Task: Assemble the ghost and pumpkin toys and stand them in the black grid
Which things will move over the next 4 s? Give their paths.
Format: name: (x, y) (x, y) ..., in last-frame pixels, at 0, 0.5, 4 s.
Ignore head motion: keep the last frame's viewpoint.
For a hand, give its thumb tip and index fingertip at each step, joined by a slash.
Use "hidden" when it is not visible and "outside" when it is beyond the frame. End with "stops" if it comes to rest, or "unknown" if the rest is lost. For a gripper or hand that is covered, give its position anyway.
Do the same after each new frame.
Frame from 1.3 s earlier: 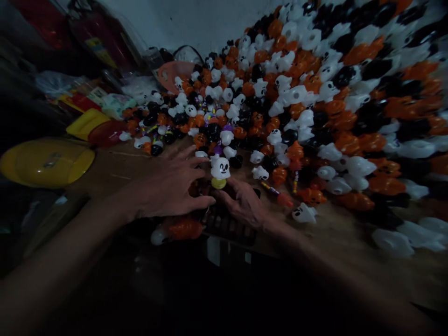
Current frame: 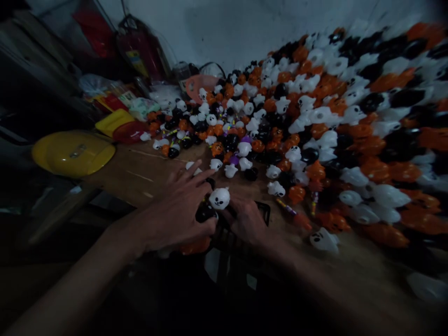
orange pumpkin toy with yellow-tipped stick: (166, 150) (166, 150) (138, 139)
left hand: (215, 219)/(213, 197) (219, 225)/(218, 192) (228, 211)/(237, 197)
right hand: (220, 208)/(218, 208) (221, 208)/(216, 206) (159, 131)/(161, 132)

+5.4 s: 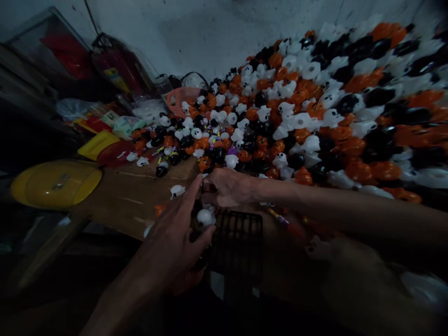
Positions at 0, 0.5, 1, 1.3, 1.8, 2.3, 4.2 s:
orange pumpkin toy with yellow-tipped stick: hidden (178, 224) (177, 225) (177, 226) (172, 228) (170, 230) hidden
white skull toy with red collar: (143, 161) (143, 161) (143, 161) (143, 161) (143, 161) (143, 161) (149, 142)
left hand: (212, 224)/(201, 177) (182, 195)/(192, 181) (199, 202)/(204, 188) (177, 184)/(195, 181) (123, 210)/(144, 194) (135, 223)/(153, 197) (200, 213)/(210, 208)
right hand: (209, 199)/(214, 201) (207, 206)/(200, 208) (207, 205)/(204, 210) (201, 206)/(201, 213) (190, 211)/(194, 215) (189, 215)/(194, 216) (168, 154)/(174, 157)

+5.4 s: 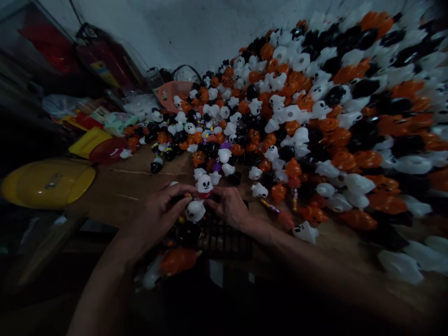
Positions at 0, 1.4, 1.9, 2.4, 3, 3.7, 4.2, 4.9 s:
white skull toy with red collar: (204, 185) (200, 189) (200, 191) (198, 192) (198, 194) (193, 193) stops
left hand: (192, 199)/(197, 190) (194, 215)/(186, 209) (195, 216)/(186, 211) (194, 213)/(187, 200) (200, 209)/(202, 182) (198, 204)/(206, 187) (170, 239)/(178, 219) (186, 239)/(177, 232)
right hand: (205, 201)/(203, 199) (204, 202)/(205, 204) (205, 203)/(203, 205) (203, 206)/(205, 209) (205, 207)/(199, 207) (218, 210)/(208, 206) (202, 240)/(202, 233) (202, 238)/(202, 241)

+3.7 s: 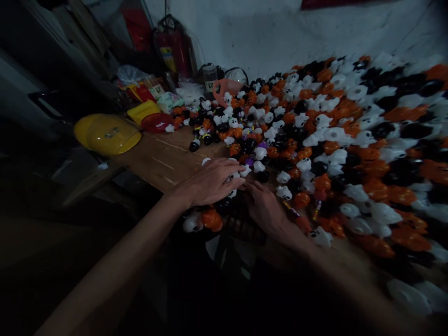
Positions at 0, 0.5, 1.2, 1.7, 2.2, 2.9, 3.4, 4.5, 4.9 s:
black plastic grid rack: (239, 217) (237, 213) (238, 212) (239, 211) (239, 208) (240, 212) (240, 217) (231, 217) (233, 220)
left hand: (242, 180)/(247, 170) (223, 195)/(229, 184) (224, 204)/(217, 197) (196, 193)/(199, 179) (208, 256)/(206, 243) (211, 233)/(198, 214) (220, 229)/(212, 210) (209, 235)/(196, 215) (197, 254)/(185, 229)
right hand: (246, 195)/(237, 189) (226, 214)/(226, 210) (224, 214)/(223, 217) (234, 213)/(229, 210) (226, 224)/(224, 221) (220, 227)/(215, 229) (221, 227)/(213, 231) (239, 215)/(236, 217) (246, 226)/(240, 224)

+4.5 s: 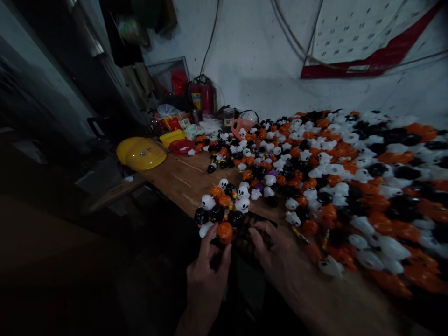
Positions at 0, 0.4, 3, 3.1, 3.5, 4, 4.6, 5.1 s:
orange pumpkin toy with red collar: (199, 147) (199, 147) hidden hidden hidden (185, 172) (245, 245) (269, 225)
white ghost toy with red collar and striped stick: (191, 152) (191, 152) (185, 146) (184, 148) (185, 147) (170, 183) (222, 244) (243, 284)
left hand: (228, 247)/(218, 227) (220, 261)/(210, 237) (201, 150)/(197, 148) (201, 147)/(198, 145) (202, 151)/(200, 151) (188, 168)/(189, 169) (253, 255)/(245, 237) (257, 280)/(256, 277)
right hand: (255, 231)/(252, 233) (263, 240)/(256, 238) unknown

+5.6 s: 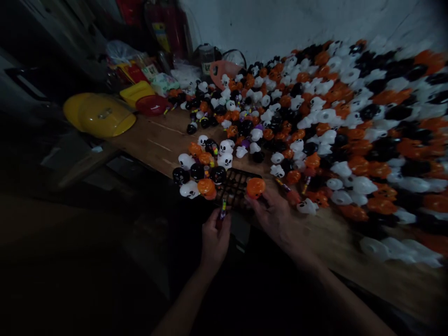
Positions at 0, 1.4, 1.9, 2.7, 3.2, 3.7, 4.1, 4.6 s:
orange pumpkin toy with red collar: (255, 188) hidden (237, 195) (238, 194) (235, 194) (231, 192) stops
white ghost toy with red collar and striped stick: (221, 222) (214, 223) (209, 225) (220, 236) (217, 242) (222, 243) (220, 249) (214, 248)
left hand: (230, 215)/(230, 210) (221, 219)/(225, 216) (211, 221)/(216, 219) (216, 224)/(223, 219) (214, 226)/(223, 222) (222, 227)/(227, 227) (217, 231)/(224, 230) (208, 227)/(220, 224)

